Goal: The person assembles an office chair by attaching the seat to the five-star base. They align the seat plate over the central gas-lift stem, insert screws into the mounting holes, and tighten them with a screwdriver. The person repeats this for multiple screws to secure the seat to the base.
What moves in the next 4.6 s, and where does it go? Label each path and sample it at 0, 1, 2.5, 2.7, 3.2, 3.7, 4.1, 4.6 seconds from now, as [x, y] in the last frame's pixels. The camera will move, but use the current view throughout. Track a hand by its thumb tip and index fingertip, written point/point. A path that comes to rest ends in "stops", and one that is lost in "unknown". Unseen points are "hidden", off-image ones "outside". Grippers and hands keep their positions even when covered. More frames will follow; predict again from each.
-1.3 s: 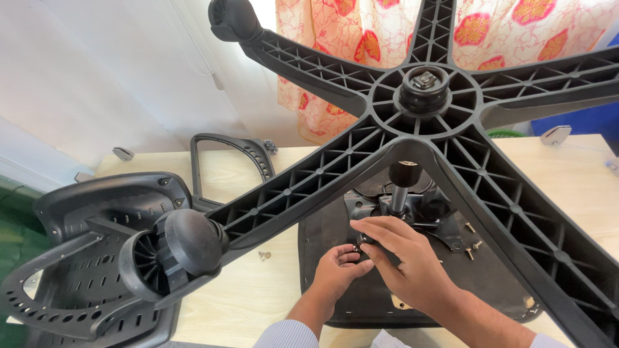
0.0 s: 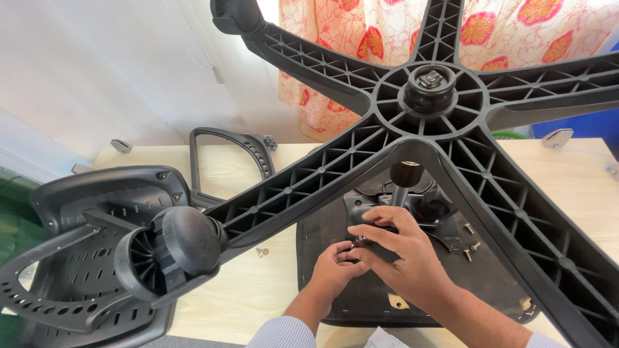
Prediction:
right hand: [360, 252]/[352, 228] [354, 253]/[345, 232] [362, 256]/[352, 235] [369, 246]/[356, 221] [370, 248]/[358, 224] [373, 259]/[359, 236] [373, 257]/[360, 234] [375, 252]/[365, 229]

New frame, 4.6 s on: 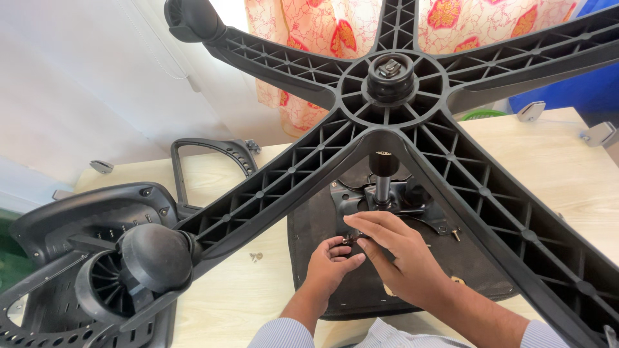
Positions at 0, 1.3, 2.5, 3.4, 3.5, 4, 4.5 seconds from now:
right hand: [364, 245]/[351, 223] [358, 243]/[346, 225] [357, 250]/[346, 234] [361, 248]/[349, 227] [351, 253]/[343, 231] stops

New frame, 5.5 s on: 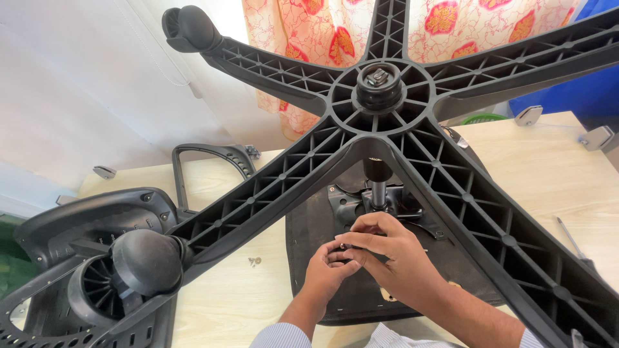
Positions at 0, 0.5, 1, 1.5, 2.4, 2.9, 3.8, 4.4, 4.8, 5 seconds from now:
black-handled screwdriver: [348, 245] [352, 242] [360, 235] [359, 235] [359, 232] [359, 238] [360, 236] [361, 238] [360, 238] [362, 234]
left hand: [358, 263]/[345, 243] [362, 260]/[343, 244] [360, 258]/[343, 244] [361, 261]/[341, 240] [354, 257]/[337, 239] [352, 248]/[344, 242] [352, 253]/[346, 247] [357, 259]/[350, 248] stops
right hand: [351, 253]/[339, 238] [357, 251]/[346, 234] [369, 245]/[359, 223] [366, 245]/[359, 225] [367, 238]/[357, 215] [360, 246]/[353, 226] [361, 249]/[356, 221] [364, 247]/[355, 226] [361, 249]/[349, 230] [372, 244]/[357, 216]

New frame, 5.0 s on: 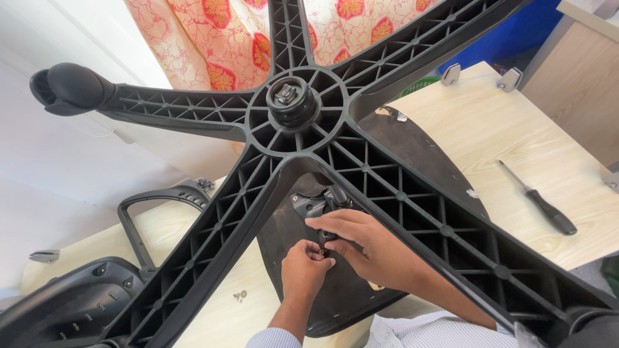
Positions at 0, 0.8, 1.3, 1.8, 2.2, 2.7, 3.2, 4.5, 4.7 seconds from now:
black-handled screwdriver: [326, 237] [328, 233] [329, 233] [326, 245] [324, 239] [326, 236] [340, 216] [296, 261] [268, 284]
long metal screw: hidden hidden hidden hidden hidden [318, 250] [299, 258] [275, 274] [275, 274]
left hand: [332, 260]/[320, 252] [329, 254]/[323, 252] [331, 253]/[325, 255] [327, 249]/[322, 249] [329, 248]/[320, 255] [322, 250]/[317, 254] [301, 260]/[298, 261] [301, 248]/[277, 245] [282, 249]/[300, 240]
right hand: [333, 247]/[312, 224] [324, 260]/[306, 246] [325, 260]/[304, 245] [323, 263]/[307, 243] [325, 251]/[307, 232] [330, 244]/[314, 225] [382, 210]/[370, 211] [372, 213]/[368, 215] [347, 231]/[344, 235]

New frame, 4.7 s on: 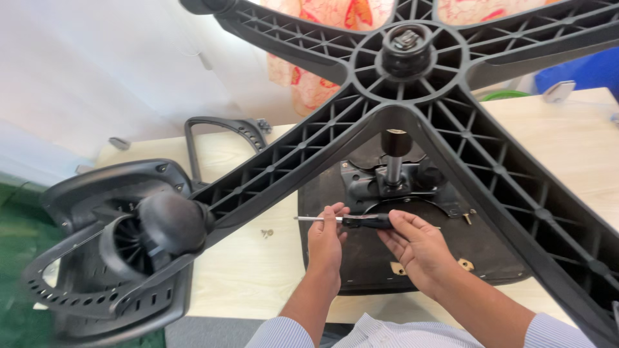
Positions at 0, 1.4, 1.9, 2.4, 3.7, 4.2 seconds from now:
black-handled screwdriver: [350, 220] [205, 234] [205, 234] [205, 234] [249, 259] [283, 207]
black chair seat with mounting plate: [411, 205] [405, 189] [404, 190] [401, 192] [392, 199] [403, 182]
five-star chair base with casters: [407, 61] [457, 38] [547, 41] [555, 39] [505, 51] [484, 48]
left hand: [327, 209]/[344, 207] [338, 219]/[330, 231] [360, 237]/[346, 251] [352, 211]/[348, 218] [314, 224]/[316, 231] [335, 208]/[343, 206]
right hand: [396, 213]/[391, 216] [372, 214]/[381, 211] [415, 234]/[427, 226] [420, 229]/[437, 223] [430, 225]/[435, 213] [403, 227]/[406, 213]

